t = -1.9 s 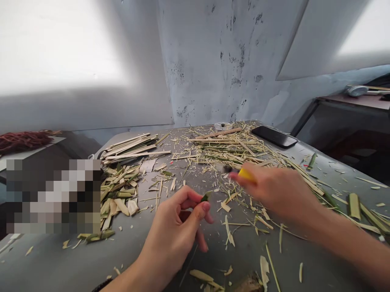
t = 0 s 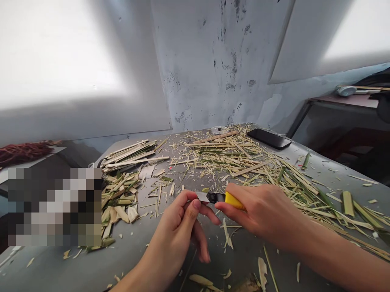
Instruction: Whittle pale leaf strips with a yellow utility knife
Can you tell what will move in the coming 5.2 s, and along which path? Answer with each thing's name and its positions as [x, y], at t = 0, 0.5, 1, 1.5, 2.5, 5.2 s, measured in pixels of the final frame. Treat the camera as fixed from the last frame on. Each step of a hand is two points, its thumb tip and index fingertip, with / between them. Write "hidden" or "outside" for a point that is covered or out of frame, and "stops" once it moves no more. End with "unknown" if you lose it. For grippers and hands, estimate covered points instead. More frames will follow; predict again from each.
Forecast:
yellow and black utility knife: [233, 200] [234, 197] [263, 154] [230, 199] [259, 158] [222, 223]
small dark green strip: [197, 200] [200, 198] [214, 215] [197, 202] [204, 199] hidden
left hand: [203, 196]/[203, 205] [203, 197]/[201, 206] [209, 208]/[214, 222] [204, 203]/[201, 214] [205, 205]/[207, 209] unknown
right hand: [217, 210]/[237, 211] [220, 203]/[239, 205] [246, 156]/[263, 165] [214, 205]/[233, 204] [247, 158]/[263, 166] [240, 201]/[237, 203]

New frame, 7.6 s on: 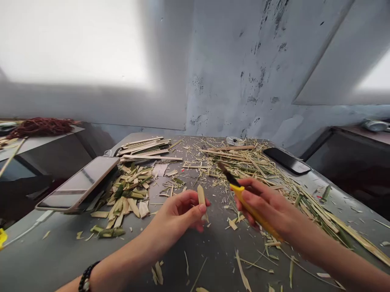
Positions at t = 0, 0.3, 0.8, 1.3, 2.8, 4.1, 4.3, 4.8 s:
yellow and black utility knife: [247, 200] [247, 208] [246, 225] [249, 212] [244, 225] [264, 186] [281, 181] [248, 220]
short pale yellow-green strip: [202, 201] [207, 207] [200, 199] [206, 209] [215, 203] [224, 224] [221, 213] [217, 204]
left hand: [212, 203]/[209, 207] [217, 210]/[212, 209] [207, 200]/[202, 205] [211, 204]/[197, 208] [226, 216]/[214, 228] [235, 231]/[227, 239] [235, 232]/[229, 236] [225, 219]/[218, 227]
right hand: [242, 192]/[234, 194] [239, 213]/[234, 207] [238, 235]/[231, 219] [236, 217]/[239, 217] [238, 231]/[234, 218] [257, 193]/[272, 196] [272, 186]/[284, 190] [239, 227]/[248, 225]

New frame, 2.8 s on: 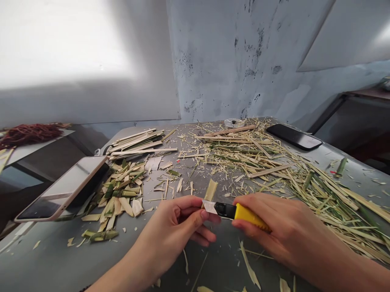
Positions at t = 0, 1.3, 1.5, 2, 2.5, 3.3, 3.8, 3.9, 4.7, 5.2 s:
yellow and black utility knife: [245, 215] [266, 168] [288, 160] [250, 210] [252, 188] [253, 209] [292, 158] [276, 166] [246, 225] [254, 205]
short pale yellow-green strip: [210, 195] [221, 218] [217, 206] [213, 196] [215, 203] [213, 196] [222, 210] [214, 201] [216, 214] [203, 196]
left hand: [222, 210]/[210, 223] [233, 227]/[226, 234] [233, 228]/[229, 231] [222, 213]/[214, 222] [231, 226]/[225, 238] [219, 211]/[217, 222] [235, 228]/[231, 242] [228, 218]/[225, 225] [231, 222]/[227, 229] [212, 201]/[209, 213]
right hand: [238, 223]/[234, 208] [259, 177]/[277, 179] [277, 168]/[291, 171] [239, 219]/[251, 214] [250, 190]/[266, 191] [243, 219]/[254, 216] [273, 161]/[289, 168] [264, 169]/[275, 178] [226, 231]/[235, 246] [243, 217]/[239, 198]

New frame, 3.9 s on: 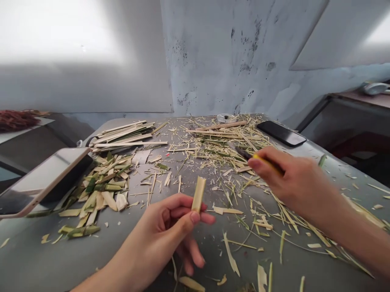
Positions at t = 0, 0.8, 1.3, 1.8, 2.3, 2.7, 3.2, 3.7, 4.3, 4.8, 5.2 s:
yellow and black utility knife: [261, 161] [229, 219] [238, 199] [233, 200] [229, 193] [240, 186] [259, 166] [241, 194] [233, 216] [240, 203] [238, 214]
short pale yellow-green strip: [199, 195] [200, 209] [187, 191] [196, 193] [195, 189] [195, 194] [196, 192] [215, 222] [201, 212] [208, 218] [200, 216]
left hand: [211, 212]/[209, 219] [213, 216]/[210, 223] [196, 195]/[193, 207] [199, 201]/[200, 208] [201, 202]/[200, 212] [202, 202]/[199, 213] [205, 206]/[203, 217] [210, 229]/[221, 242] [210, 213]/[205, 226] [211, 221]/[205, 225] [210, 212]/[204, 218]
right hand: [250, 164]/[260, 173] [208, 225]/[218, 239] [226, 211]/[224, 192] [225, 210]/[233, 206] [227, 194]/[245, 194] [232, 196]/[244, 194] [249, 169]/[260, 178] [220, 208]/[229, 217] [211, 235]/[217, 231] [220, 218]/[232, 229] [217, 227]/[217, 231]

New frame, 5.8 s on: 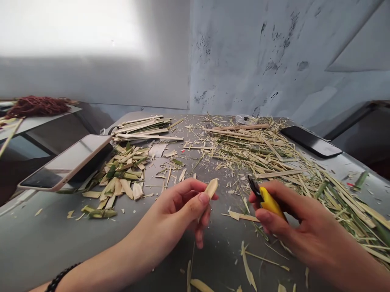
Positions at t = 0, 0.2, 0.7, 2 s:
yellow and black utility knife: [268, 202] [271, 205] [266, 222] [376, 180]
short pale yellow-green strip: [210, 191] [211, 197] [227, 214] [220, 226]
left hand: [215, 194]/[218, 206] [218, 199]/[217, 207] [242, 222]/[239, 221] [191, 237]/[219, 233]
right hand: [252, 210]/[254, 211] [249, 212]/[250, 207] [238, 233]/[248, 244] [324, 151]/[275, 150]

